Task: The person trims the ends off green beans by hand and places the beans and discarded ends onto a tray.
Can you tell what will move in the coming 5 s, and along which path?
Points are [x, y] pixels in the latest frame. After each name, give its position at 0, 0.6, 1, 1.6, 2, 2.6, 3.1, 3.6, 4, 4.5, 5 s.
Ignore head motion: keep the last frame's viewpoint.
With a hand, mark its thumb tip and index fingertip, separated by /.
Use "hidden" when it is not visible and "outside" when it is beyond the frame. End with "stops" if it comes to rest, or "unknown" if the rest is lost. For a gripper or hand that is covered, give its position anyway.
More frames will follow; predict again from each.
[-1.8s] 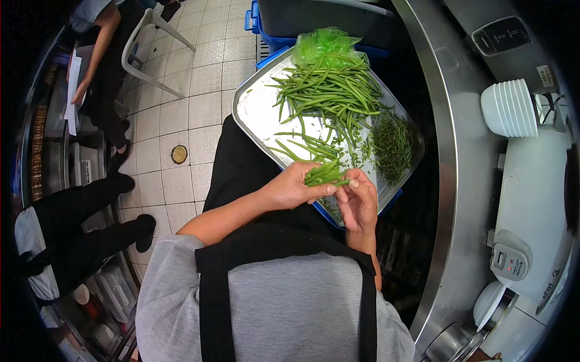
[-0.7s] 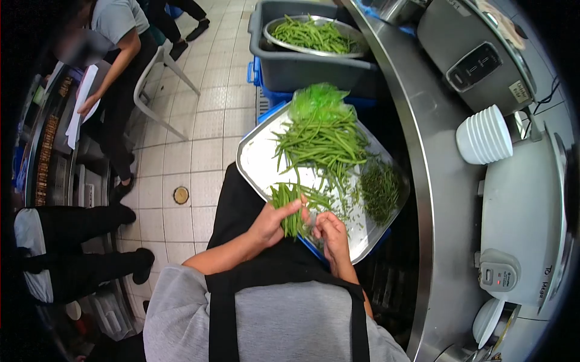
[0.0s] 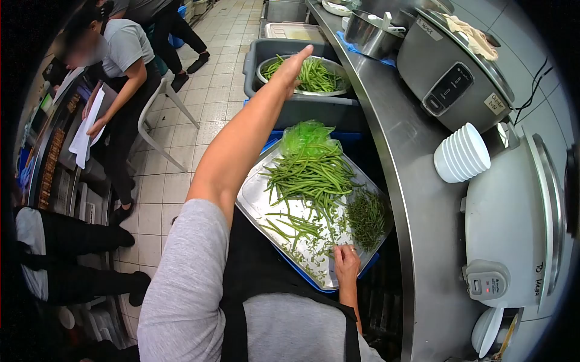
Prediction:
small bunch of green beans: [296, 226] [296, 226] [296, 226] [293, 239] [291, 240] [291, 236] [274, 231] [272, 217] [306, 231] [307, 241] [294, 223]
left hand: [312, 53]/[306, 62] [261, 203]/[261, 200] [264, 204]/[267, 200] [300, 247]/[298, 243] [305, 241]/[304, 241] [294, 227]/[299, 231] [291, 229]/[298, 230] [280, 217]/[279, 219] [299, 237]/[305, 226] [306, 249]/[304, 245] [296, 220]/[303, 224]
right hand: [336, 248]/[339, 250] [330, 241]/[328, 237] [308, 232]/[313, 226] [317, 244]/[316, 241] [345, 240]/[343, 241] [314, 253]/[311, 253] [345, 235]/[340, 240] [321, 233]/[323, 227] [316, 238]/[316, 233] [322, 236]/[324, 236] [320, 243]/[320, 237]

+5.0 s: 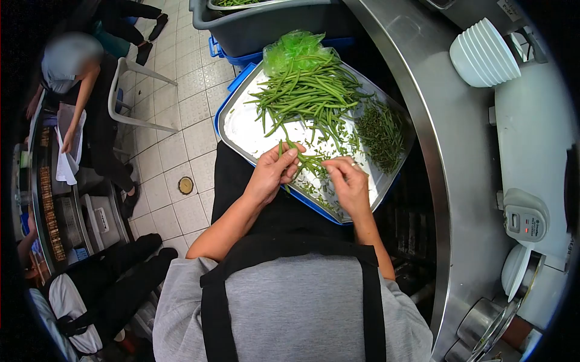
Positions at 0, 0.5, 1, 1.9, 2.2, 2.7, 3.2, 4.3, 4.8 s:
small bunch of green beans: [288, 156] [296, 159] [290, 153] [277, 165] [289, 168] [308, 180] [278, 164] [301, 173] [287, 164]
left hand: [293, 149]/[304, 152] [303, 157]/[310, 156] [291, 150]/[300, 149] [290, 159]/[293, 162] [305, 166]/[310, 167] [317, 180]/[318, 170] [286, 152]/[295, 157] [304, 178]/[308, 165] [301, 167]/[304, 172]
right hand: [330, 172]/[329, 164] [315, 163]/[315, 162] [320, 171]/[321, 163] [338, 160]/[344, 157] [338, 155]/[341, 153] [337, 172]/[338, 172] [316, 180]/[315, 175] [325, 176]/[325, 172] [335, 161]/[333, 155]

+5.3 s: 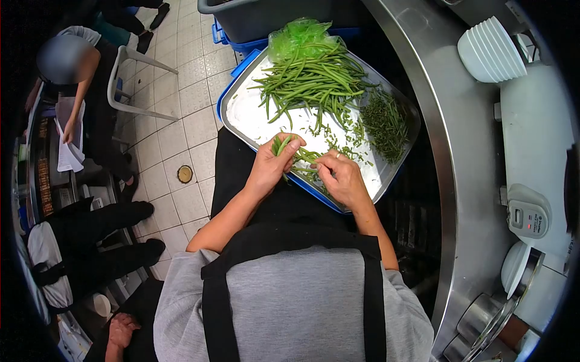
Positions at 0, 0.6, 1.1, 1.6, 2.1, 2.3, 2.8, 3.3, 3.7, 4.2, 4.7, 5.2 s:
small bunch of green beans: [283, 149] [275, 151] [291, 154] [290, 156] [284, 156] [281, 152] [261, 151] [299, 163] [283, 152] [274, 150] [265, 148] [305, 163]
left hand: [296, 142]/[302, 146] [289, 137]/[291, 146] [305, 155]/[305, 161] [307, 156]/[309, 166] [299, 143]/[306, 149] [292, 140]/[297, 147] [266, 130]/[271, 140] [305, 168]/[307, 159] [301, 150]/[304, 155] [289, 139]/[296, 144] [276, 130]/[281, 140] [308, 169]/[312, 158]
right hand: [321, 163]/[319, 162] [317, 158]/[318, 153] [325, 157]/[329, 153] [336, 153]/[337, 149] [314, 168]/[312, 167] [315, 168]/[314, 169] [342, 151]/[340, 154] [322, 166]/[321, 161] [341, 148]/[340, 139] [326, 163]/[326, 162] [333, 159]/[335, 161] [331, 163]/[330, 158]

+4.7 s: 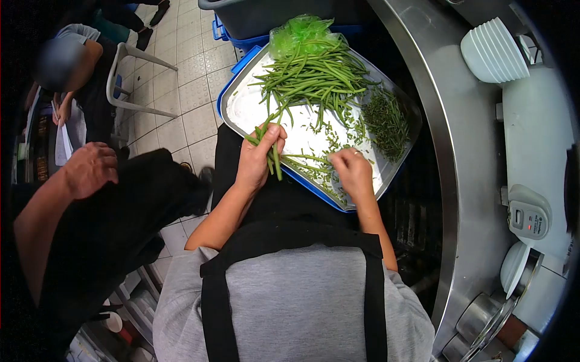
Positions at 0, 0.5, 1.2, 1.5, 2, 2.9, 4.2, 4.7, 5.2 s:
small bunch of green beans: [266, 145] [306, 161] [284, 147] [296, 155] [297, 157] [287, 149] [301, 158] [289, 151] [287, 156]
left hand: [277, 127]/[282, 137] [310, 166]/[314, 156] [298, 142]/[303, 141] [310, 153]/[313, 151] [308, 166]/[310, 159] [302, 146]/[304, 143] [306, 167]/[301, 161] [306, 149]/[308, 156] [302, 150]/[307, 157]
right hand: [334, 157]/[336, 159] [332, 161]/[332, 156] [319, 170]/[316, 164] [342, 154]/[336, 156] [333, 176]/[334, 170] [324, 168]/[322, 163] [320, 164]/[322, 158] [313, 172]/[309, 166] [322, 169]/[318, 174]

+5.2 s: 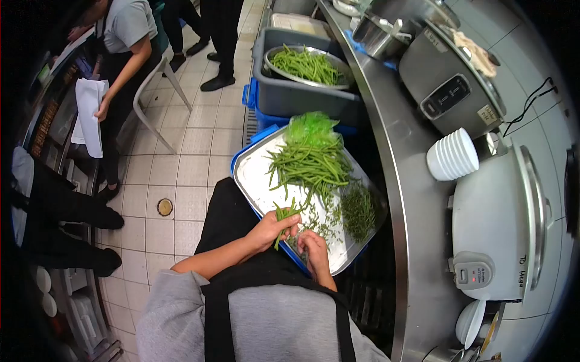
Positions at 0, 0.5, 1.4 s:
small bunch of green beans: [285, 218] [245, 225] hidden
left hand: [297, 216]/[299, 223] [261, 221]/[260, 226] [317, 179]/[328, 156]
right hand: [304, 236]/[299, 240] [329, 251]/[330, 251] [324, 250]/[326, 251]

